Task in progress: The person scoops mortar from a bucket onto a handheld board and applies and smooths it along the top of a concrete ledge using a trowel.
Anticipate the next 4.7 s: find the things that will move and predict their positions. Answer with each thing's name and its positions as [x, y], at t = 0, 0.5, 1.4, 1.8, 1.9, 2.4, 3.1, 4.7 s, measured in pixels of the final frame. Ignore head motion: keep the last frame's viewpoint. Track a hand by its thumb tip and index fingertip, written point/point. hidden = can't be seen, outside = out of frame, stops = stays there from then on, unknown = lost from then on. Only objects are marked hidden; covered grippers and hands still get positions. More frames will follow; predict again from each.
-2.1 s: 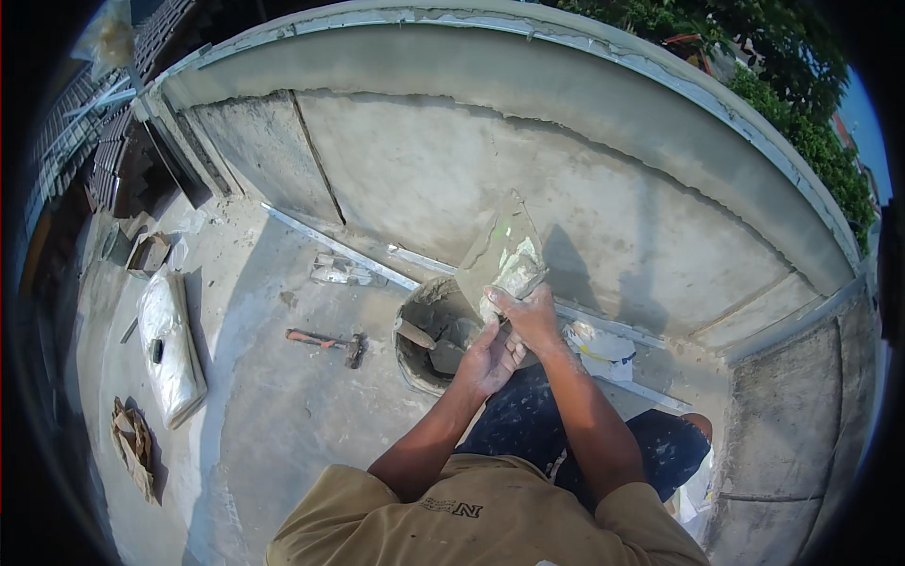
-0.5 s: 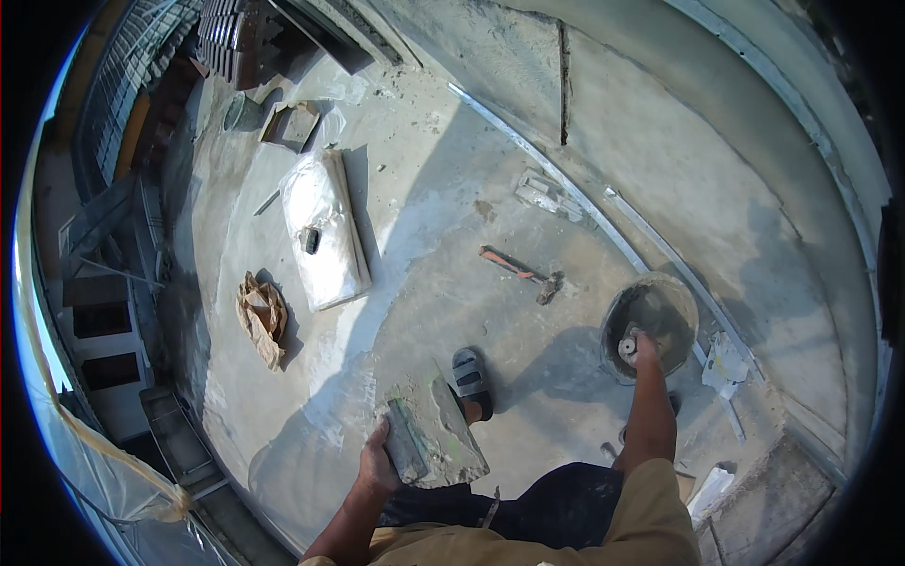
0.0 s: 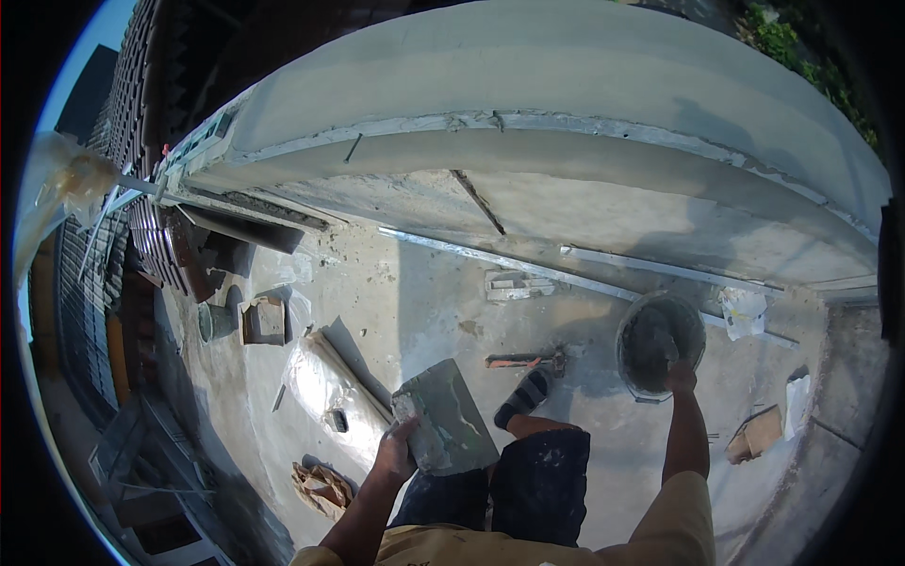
green rectangular plastering float: [444, 419] [515, 329] [548, 287] [458, 256] [462, 249] [483, 258] [498, 139] [410, 181]
pointed trowel with wooden handle: [667, 347] [650, 347] [647, 391] [622, 380] [615, 377] stops
left hand: [416, 417]/[428, 406] [498, 312]/[509, 309] [521, 261]/[539, 264] [430, 255]/[461, 242] [430, 255]/[459, 238] [431, 250]/[459, 253] [428, 254]/[443, 252] [396, 239]/[417, 230]
right hand: [671, 374]/[676, 371] [650, 381]/[652, 377] [641, 407]/[656, 397] [529, 345]/[557, 304] [466, 332]/[495, 284] [448, 267]/[461, 247] [527, 181]/[496, 135] [426, 201]/[398, 174]

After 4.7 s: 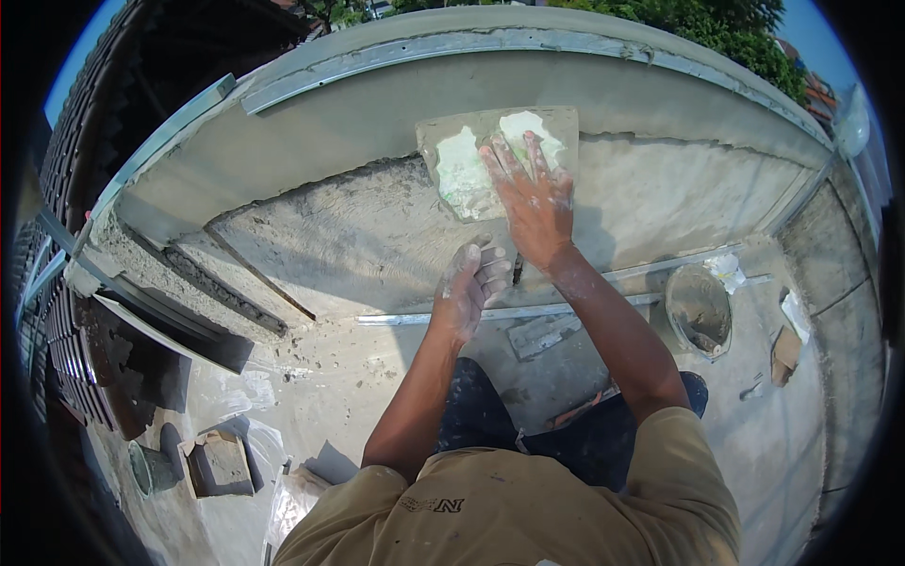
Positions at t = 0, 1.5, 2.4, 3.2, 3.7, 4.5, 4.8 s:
green rectangular plastering float: [498, 160] [447, 195] [348, 145] [432, 143] [488, 163] [550, 156] [677, 144]
left hand: [475, 250]/[488, 242] [423, 226]/[428, 220] [319, 195]/[332, 192] [401, 191]/[408, 188] [470, 206]/[470, 201] [536, 192]/[528, 183] [565, 250]/[548, 216]
right hand: [512, 189]/[488, 148] [466, 213]/[442, 172] [361, 178]/[340, 139] [453, 174]/[432, 131] [512, 194]/[492, 149] [568, 180]/[558, 142] [649, 178]/[670, 151]

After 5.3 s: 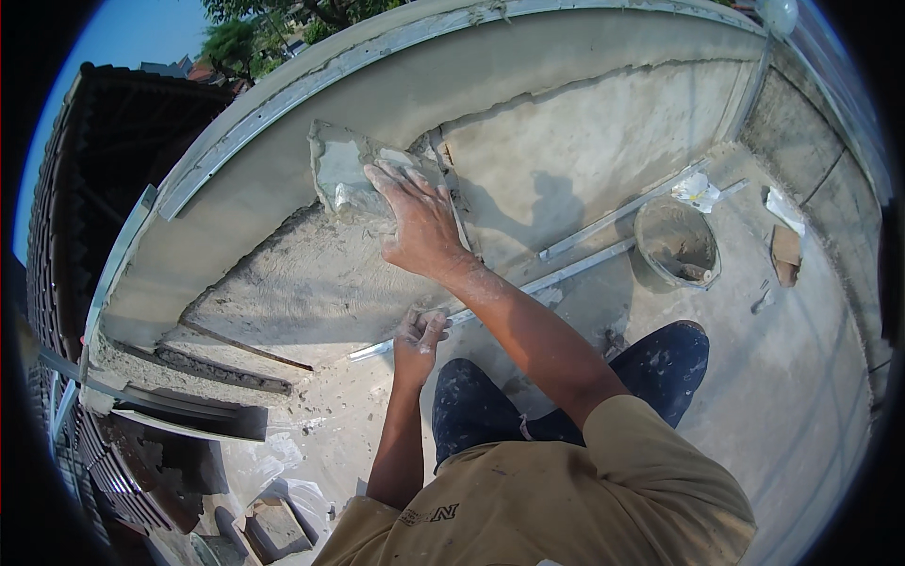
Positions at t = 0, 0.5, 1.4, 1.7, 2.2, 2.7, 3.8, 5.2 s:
green rectangular plastering float: [371, 173] [583, 71] [328, 253] [548, 228] [588, 229] [565, 255] [742, 534] [770, 238]
left hand: [433, 319]/[424, 305] [412, 356]/[409, 348] [461, 342]/[456, 332] [442, 377]/[453, 384] [514, 357]/[512, 358] [590, 377]/[574, 376] [484, 374]/[480, 379] [770, 252]/[752, 246]
right hand: [402, 221]/[396, 160] [577, 104]/[588, 84] [364, 281]/[346, 232] [552, 237]/[549, 221] [588, 231]/[585, 225] [560, 276]/[564, 269] [737, 535]/[732, 544] [781, 240]/[778, 247]

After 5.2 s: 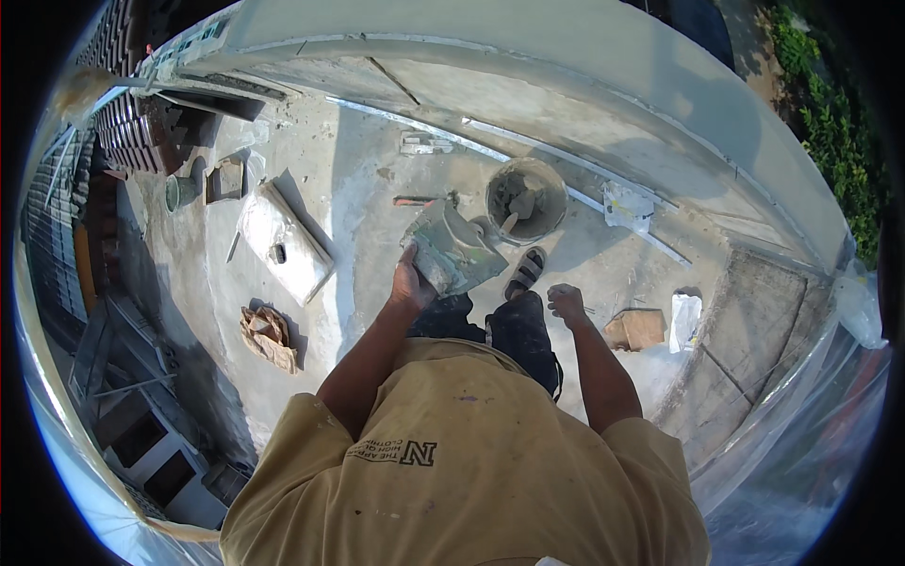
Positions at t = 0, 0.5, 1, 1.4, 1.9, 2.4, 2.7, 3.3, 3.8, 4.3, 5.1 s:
green rectangular plastering float: [452, 249] [428, 317] [427, 318] [441, 239] [441, 223] [440, 254] [452, 247] [480, 242] [492, 238] [513, 240] [488, 215]
pointed trowel with wooden handle: [520, 207] [502, 209] [529, 219] [513, 266] [474, 293] [503, 260] [532, 241] [556, 263] [561, 246] [563, 300] [581, 312]
left hand: [418, 243]/[440, 236] [406, 301]/[421, 305] [404, 301]/[417, 307] [406, 215]/[430, 220] [414, 192]/[431, 199] [420, 213]/[432, 217] [432, 207]/[451, 216] [464, 197]/[482, 213] [469, 201]/[492, 214] [495, 184]/[518, 200] [452, 178]/[481, 182]
right hand: [549, 292]/[547, 291] [501, 236]/[507, 229] [532, 248]/[535, 247] [535, 333]/[543, 315] [518, 334]/[521, 312] [531, 308]/[537, 286] [543, 290]/[557, 269] [554, 293]/[566, 271] [587, 281]/[576, 270] [608, 360]/[585, 349] [571, 355]/[590, 327]

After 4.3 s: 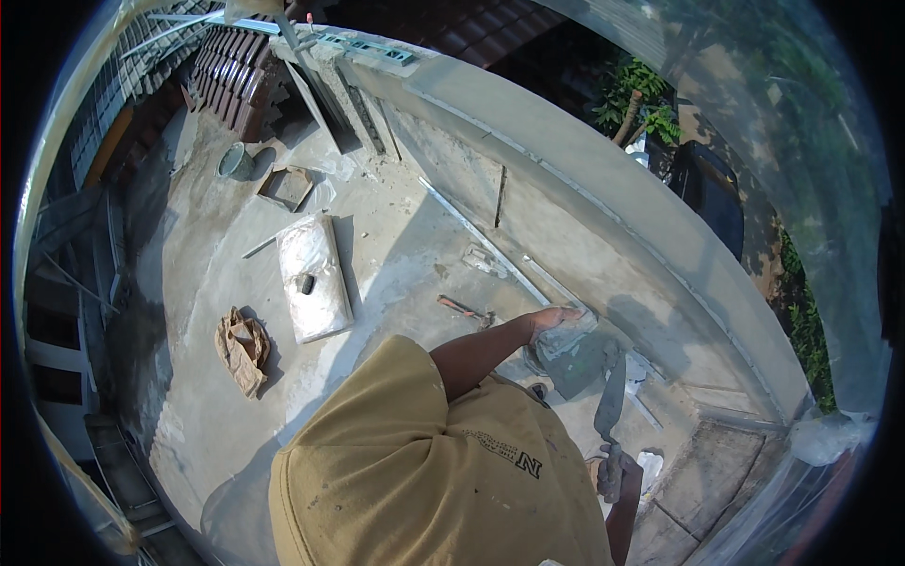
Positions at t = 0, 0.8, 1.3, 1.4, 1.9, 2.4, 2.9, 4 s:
green rectangular plastering float: [575, 354] [564, 330] [540, 357] [534, 348] [555, 311] [557, 323] [545, 304] [538, 333]
pointed trowel with wooden handle: [611, 400] [617, 416] [590, 376] [589, 373] [558, 376] [588, 365] [573, 385] [580, 353]
left hand: [579, 309]/[588, 326] [550, 293]/[566, 305] [538, 314]/[544, 331] [529, 313]/[532, 327] [545, 309]/[544, 309] [555, 310]/[548, 299] [527, 289]/[527, 292] [539, 296]/[554, 307]
right hand: [627, 453]/[607, 446] [591, 452]/[610, 433] [580, 394]/[591, 384] [580, 389]/[584, 384] [554, 382]/[568, 371] [572, 378]/[576, 371] [562, 399]/[573, 387] [609, 405]/[584, 407]

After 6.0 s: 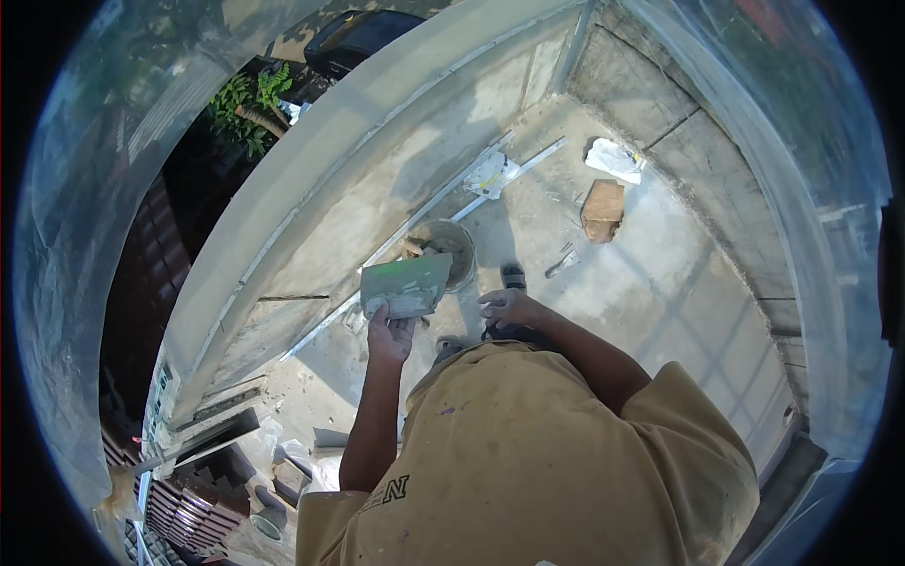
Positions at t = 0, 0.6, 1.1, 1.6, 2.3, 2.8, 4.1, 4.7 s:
green rectangular plastering float: [404, 286] [590, 164] [618, 159] [605, 49] [538, 9] outside [485, 97] [425, 244]
left hand: [378, 311]/[385, 304] [524, 218]/[522, 225] [491, 158]/[490, 166] [509, 78]/[503, 82] [513, 91]/[509, 100] [520, 89]/[513, 98] [524, 138]/[529, 147] [483, 274]/[471, 264]
right hand: [485, 311]/[481, 303] [611, 178]/[600, 168] [636, 164]/[626, 159] [607, 57]/[607, 53] [551, 18]/[543, 12] outside [490, 79]/[479, 93] [448, 214]/[441, 227]

